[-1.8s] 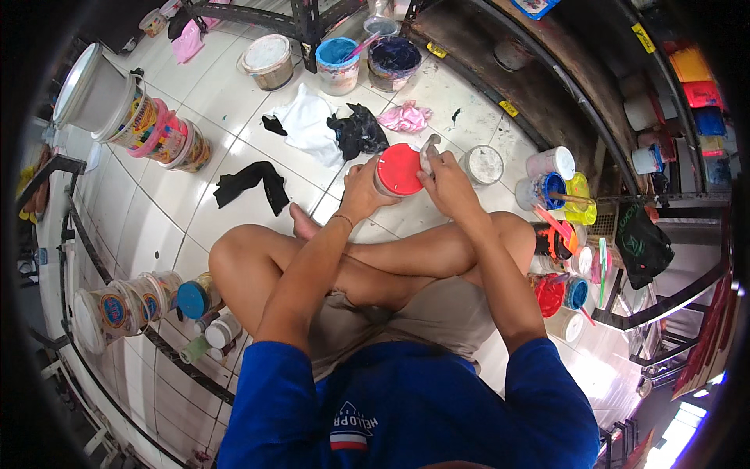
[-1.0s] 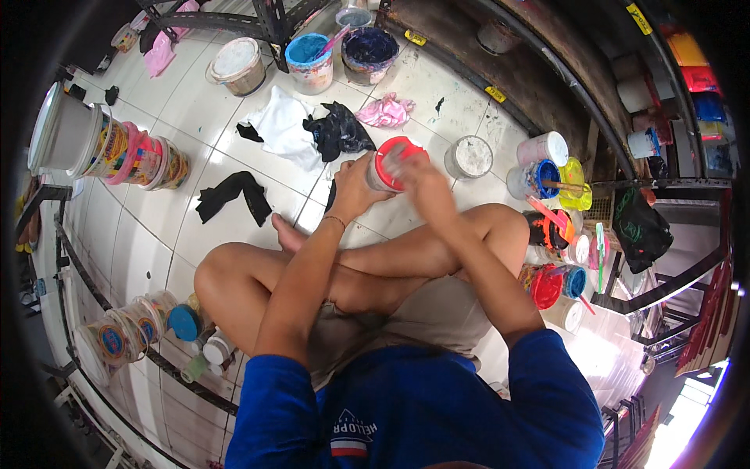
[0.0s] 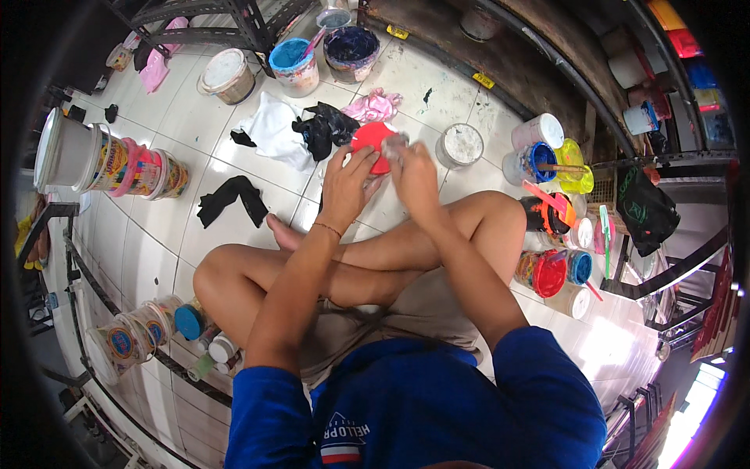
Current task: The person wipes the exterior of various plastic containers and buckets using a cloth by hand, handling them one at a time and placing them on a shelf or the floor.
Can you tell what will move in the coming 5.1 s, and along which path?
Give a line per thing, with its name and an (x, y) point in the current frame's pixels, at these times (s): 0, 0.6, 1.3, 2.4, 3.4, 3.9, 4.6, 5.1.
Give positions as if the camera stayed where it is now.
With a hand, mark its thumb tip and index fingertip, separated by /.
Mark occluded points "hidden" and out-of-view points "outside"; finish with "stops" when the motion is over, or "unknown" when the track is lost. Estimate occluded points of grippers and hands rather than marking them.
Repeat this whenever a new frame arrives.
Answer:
white plastic jar with red lid: (374, 149) (385, 153) (384, 139) (375, 145) (344, 114) (305, 92) (297, 103) (308, 97)
small stained grey cloth: (394, 147) (408, 136) (399, 109) (409, 144) (354, 54) (343, 114) (334, 133) (357, 66)
left hand: (380, 179)/(377, 155) (362, 173)/(346, 154) (372, 149)/(366, 161) (389, 172)/(363, 146) (355, 135)/(334, 111) (319, 126)/(322, 99) (266, 143)/(309, 98) (285, 134)/(304, 96)
right hand: (396, 156)/(393, 143) (405, 143)/(407, 130) (399, 122)/(398, 116) (408, 126)/(401, 132) (364, 97)/(353, 82) (358, 126)/(338, 111) (349, 147)/(335, 122) (370, 106)/(357, 81)

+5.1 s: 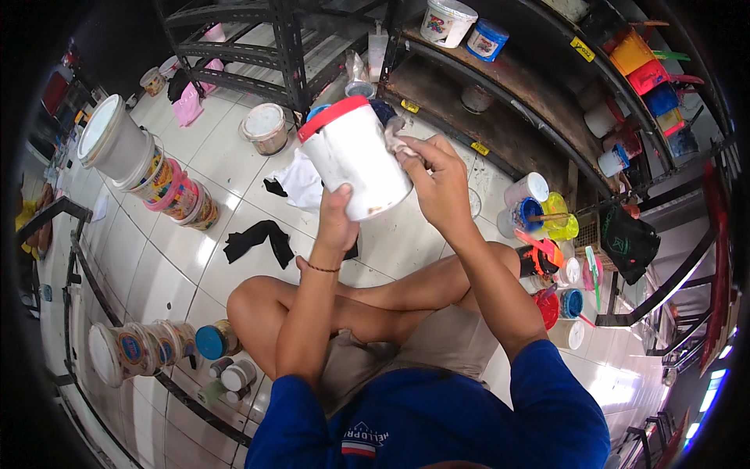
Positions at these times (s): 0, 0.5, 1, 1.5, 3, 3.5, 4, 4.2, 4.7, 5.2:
white plastic jar with red lid: (354, 158) (332, 161) (331, 163) (330, 159) (340, 155) (347, 156) (358, 154) (367, 149) (358, 151) (344, 149)
small stained grey cloth: (397, 138) (395, 164) (398, 170) (397, 165) (371, 205) (370, 200) (417, 151) (420, 151) (370, 136) (378, 171)
left hand: (338, 184)/(346, 157) (357, 179)/(319, 170) (357, 180)/(315, 166) (355, 182)/(314, 169) (334, 182)/(343, 165) (343, 184)/(342, 166) (324, 177)/(357, 151) (337, 170)/(365, 152) (354, 185)/(365, 160) (322, 186)/(355, 156)
right hand: (404, 168)/(397, 149) (388, 191)/(389, 170) (388, 182)/(395, 164) (386, 176)/(398, 161) (367, 218)/(366, 201) (372, 212)/(371, 194) (412, 145)/(399, 144) (408, 149)/(406, 138) (369, 158)/(367, 130) (379, 182)/(377, 160)

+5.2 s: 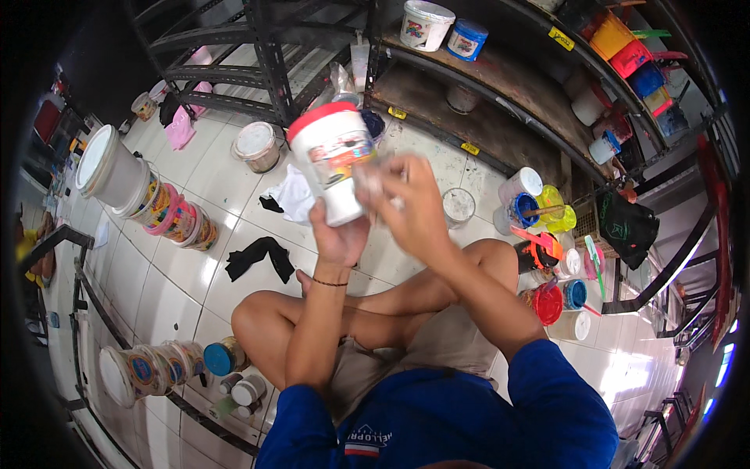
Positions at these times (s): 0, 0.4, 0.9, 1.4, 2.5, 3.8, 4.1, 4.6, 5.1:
white plastic jar with red lid: (335, 161) (328, 158) (339, 124) (377, 119) (355, 170) (357, 213) (354, 215) (367, 213) (569, 280)
small stained grey cloth: (369, 181) (370, 202) (390, 193) (385, 205) (410, 152) (421, 180) (425, 194) (417, 204) (468, 315)
left hand: (316, 199)/(347, 167) (301, 198)/(342, 166) (295, 170)/(350, 129) (321, 174)/(374, 126) (323, 224)/(356, 174) (337, 255)/(355, 205) (325, 252)/(358, 198) (348, 253)/(362, 210) (523, 285)/(519, 205)
right hand: (371, 192)/(367, 170) (365, 217)/(363, 193) (387, 200)/(388, 185) (404, 210)/(403, 198) (401, 189)/(395, 165) (412, 178)/(412, 175) (411, 181)/(407, 175) (406, 180)/(398, 180) (584, 314)/(600, 258)

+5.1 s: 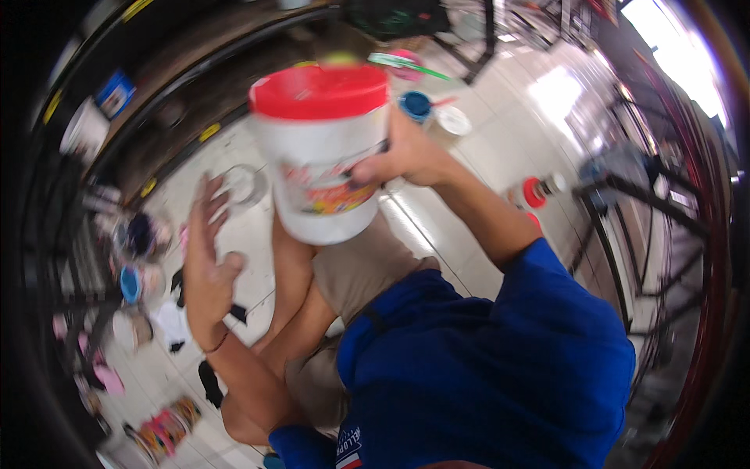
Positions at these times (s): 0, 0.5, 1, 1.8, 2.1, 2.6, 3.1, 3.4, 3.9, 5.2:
white plastic jar with red lid: (323, 150) (497, 200) (490, 204) (490, 206) (491, 201) (503, 193) stops
small stained grey cloth: (326, 255) (418, 245) (469, 239) (470, 216) (470, 205) (464, 140) (287, 164) (374, 95) (242, 209) (245, 234)
left hand: (243, 256)/(204, 177) (191, 224)/(189, 199) (171, 231)/(166, 201) (186, 262)/(180, 242) (180, 292)/(172, 276) (217, 294)/(211, 289) (223, 282)/(220, 292) (225, 288)/(224, 294) (227, 289)/(227, 295) (228, 277)/(227, 284)
right hand: (346, 180)/(324, 92) (500, 200)/(513, 194) (467, 235)/(477, 230) (490, 202)/(508, 187) (476, 209)/(472, 194) (461, 138)/(459, 136) (276, 160)/(276, 155) (358, 102)/(357, 102) (231, 218)/(238, 217) (230, 246)/(247, 242)

